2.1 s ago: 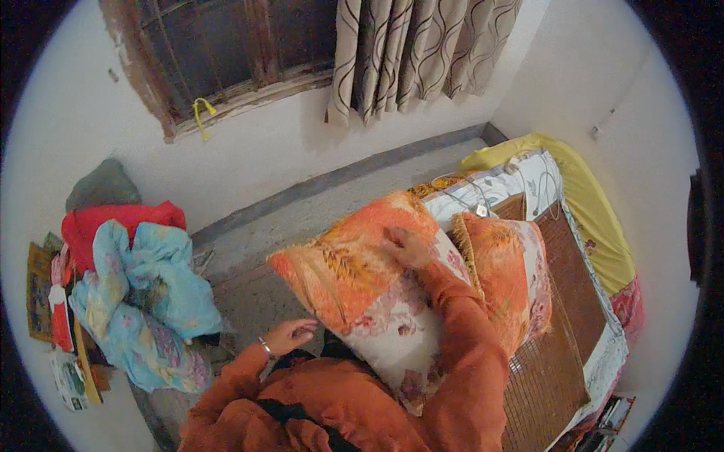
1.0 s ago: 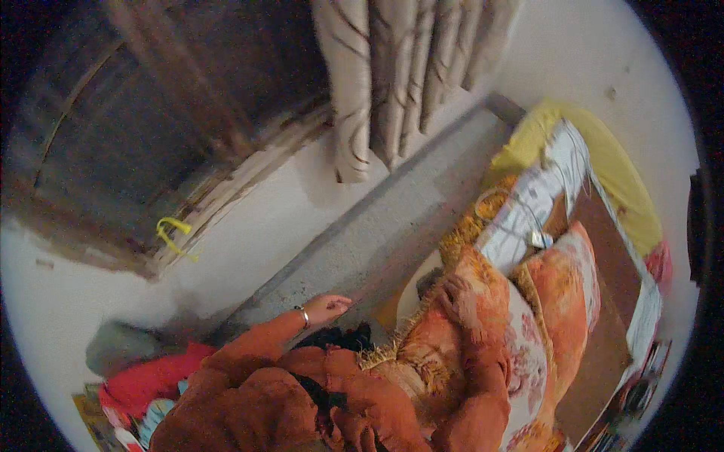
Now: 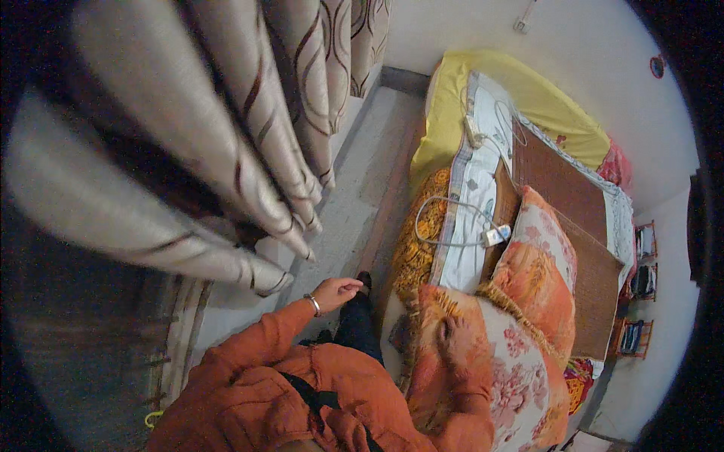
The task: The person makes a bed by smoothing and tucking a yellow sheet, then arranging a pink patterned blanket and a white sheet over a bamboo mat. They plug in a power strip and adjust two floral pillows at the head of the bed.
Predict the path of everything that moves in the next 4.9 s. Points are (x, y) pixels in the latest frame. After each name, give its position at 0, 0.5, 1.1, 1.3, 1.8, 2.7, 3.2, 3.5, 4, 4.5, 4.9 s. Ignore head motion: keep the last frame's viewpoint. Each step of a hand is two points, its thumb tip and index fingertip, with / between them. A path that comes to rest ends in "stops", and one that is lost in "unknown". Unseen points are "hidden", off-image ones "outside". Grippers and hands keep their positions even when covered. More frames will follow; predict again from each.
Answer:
yellow sheet: (517, 84) (517, 84) (517, 84) (517, 84) (517, 84) (495, 85) (500, 80) (509, 77) (512, 79) stops
left hand: (354, 292)/(360, 285) (369, 168)/(372, 161) (373, 99)/(374, 91) (384, 90)/(384, 80) (394, 63)/(393, 57) (441, 66)/(438, 62) (448, 65)/(447, 67) (442, 57)/(445, 57) (444, 72)/(451, 73) (443, 69)/(440, 71) (426, 73)/(425, 75)
right hand: (443, 326)/(449, 319) (438, 271)/(439, 271) (445, 167)/(448, 158) (447, 174)/(449, 165) (443, 178)/(445, 179) (462, 77)/(461, 79) (452, 60)/(459, 58) (445, 63)/(448, 61) (450, 46)/(452, 45) (457, 48)/(459, 47) (455, 53)/(456, 54)

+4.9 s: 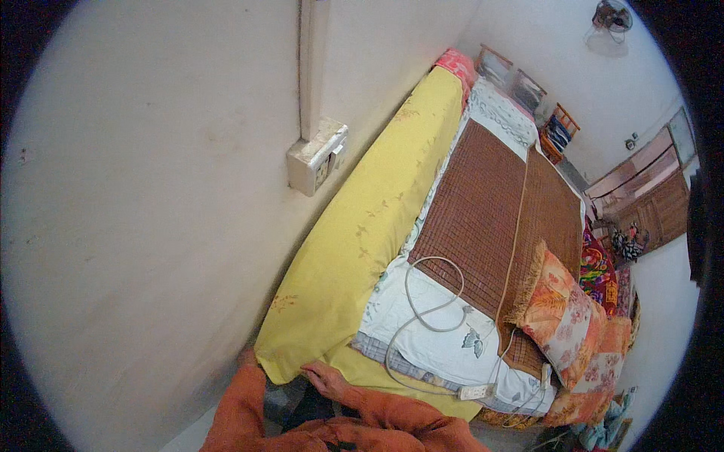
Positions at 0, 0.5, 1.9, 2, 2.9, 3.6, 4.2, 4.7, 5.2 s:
yellow sheet: (356, 232) (350, 237) (343, 251) (340, 245) (381, 220) (369, 227) stops
left hand: (256, 346)/(256, 345) (261, 345)/(258, 338) (296, 360)/(289, 346) (298, 359)/(292, 346) (323, 387)/(318, 380) (381, 342)/(382, 325) (380, 372)/(381, 367) (373, 383)/(372, 378) (376, 389)/(376, 385)
right hand: (309, 374)/(304, 367) (312, 375)/(309, 367) (334, 386)/(332, 381) (333, 386)/(333, 382) (442, 417)/(448, 420) (455, 397)/(465, 388) (425, 316)/(427, 311) (417, 299)/(417, 300) (430, 415)/(434, 413)

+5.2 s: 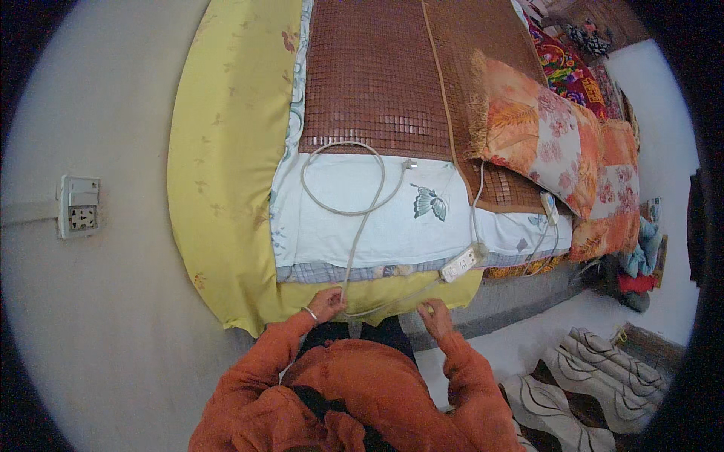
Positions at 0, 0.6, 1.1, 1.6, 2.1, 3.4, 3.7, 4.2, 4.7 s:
left hand: (345, 308)/(342, 303) (325, 281)/(338, 265) (350, 361)/(349, 360) (291, 377)/(296, 378) (228, 362)/(240, 357) (165, 320)/(169, 317) (177, 330)/(183, 328) (218, 337)/(201, 332) (227, 302)/(199, 288)
right hand: (420, 310)/(426, 303) (332, 282)/(327, 285) (406, 229)/(376, 219) (365, 250)/(358, 249) (346, 248)/(337, 281) (353, 227)/(348, 220) (263, 224)/(251, 198) (183, 190)/(171, 161) (192, 211)/(182, 193)

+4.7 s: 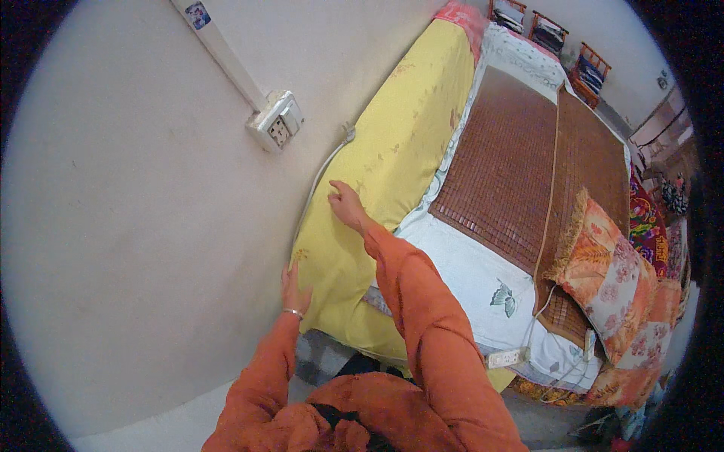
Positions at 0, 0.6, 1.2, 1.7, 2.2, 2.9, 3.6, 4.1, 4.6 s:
orange floral fringed pillow: (609, 273) (609, 273) (609, 273) (609, 273) (609, 273) (609, 273) (609, 273) (610, 256) (611, 263)
white power strip with cord: (506, 358) (506, 358) (509, 357) (496, 350) (496, 351) (498, 352) (488, 355) stops
left hand: (308, 288)/(294, 262) (326, 249)/(316, 220) (388, 308)/(398, 283) (430, 351)/(450, 332) (458, 363)/(481, 349) (477, 346)/(493, 332) (509, 326)/(514, 305) (505, 319)/(509, 305) (502, 353)/(512, 327)
right hand: (332, 200)/(331, 182) (451, 345)/(449, 341) (490, 352)/(505, 363) (467, 339)/(483, 346) (476, 384)/(477, 381) (546, 373)/(542, 370) (624, 336)/(620, 331) (608, 311)/(610, 305) (579, 350)/(593, 333)

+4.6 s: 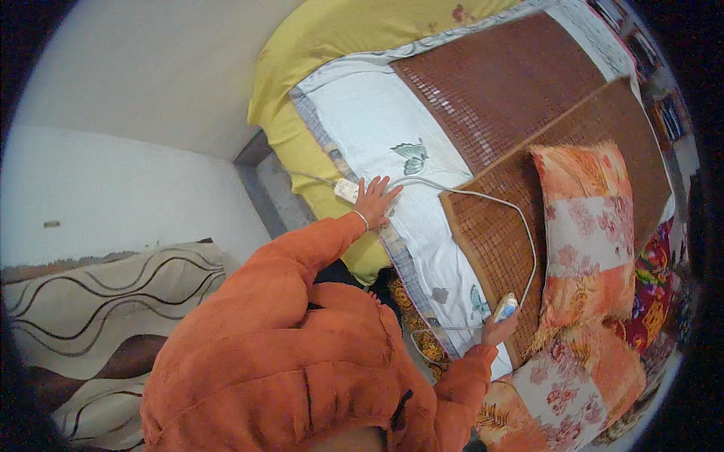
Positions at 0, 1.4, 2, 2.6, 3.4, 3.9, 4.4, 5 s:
white power strip with cord: (351, 192) (316, 157) (338, 151) (335, 167) (336, 199) (342, 204) stops
white and blue corded controller: (505, 310) (453, 262) (464, 262) stops
left hand: (385, 219)/(402, 186) (343, 170)/(346, 141) (336, 168)/(343, 129) (329, 181)/(335, 160) (336, 188)/(340, 185) (347, 195)/(348, 187) (341, 193)/(347, 193) (345, 195)/(347, 194)
right hand: (492, 314)/(520, 308) (451, 271)/(467, 252) (455, 285)/(482, 279) (420, 260)/(449, 250) (332, 210)/(353, 197) (332, 213)/(355, 199) stops

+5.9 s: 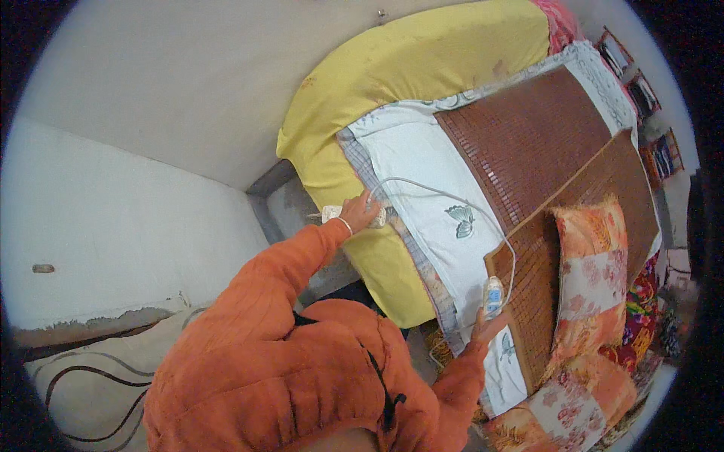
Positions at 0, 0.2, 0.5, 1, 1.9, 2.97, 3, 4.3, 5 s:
white power strip with cord: (354, 216) (354, 202) (341, 170) (301, 105) (340, 70) (332, 72) stops
white and blue corded controller: (492, 298) (497, 291) (508, 264) (473, 215) (459, 144) (322, 67) (320, 71) (358, 35) (365, 53)
left hand: (378, 208)/(370, 198) (375, 187)/(370, 181) (354, 153)/(347, 146) (319, 87)/(311, 80) (355, 52)/(347, 44) (318, 65)/(330, 71) (315, 67)/(326, 73) (361, 33)/(362, 38) (363, 66)/(370, 57)
right hand: (483, 310)/(503, 305) (485, 302)/(505, 298) (495, 277)/(521, 270) (472, 237)/(498, 217) (448, 167)/(478, 161) (502, 152)/(508, 150) (505, 154)/(510, 152) (503, 53)/(499, 53) (347, 173)/(336, 176)

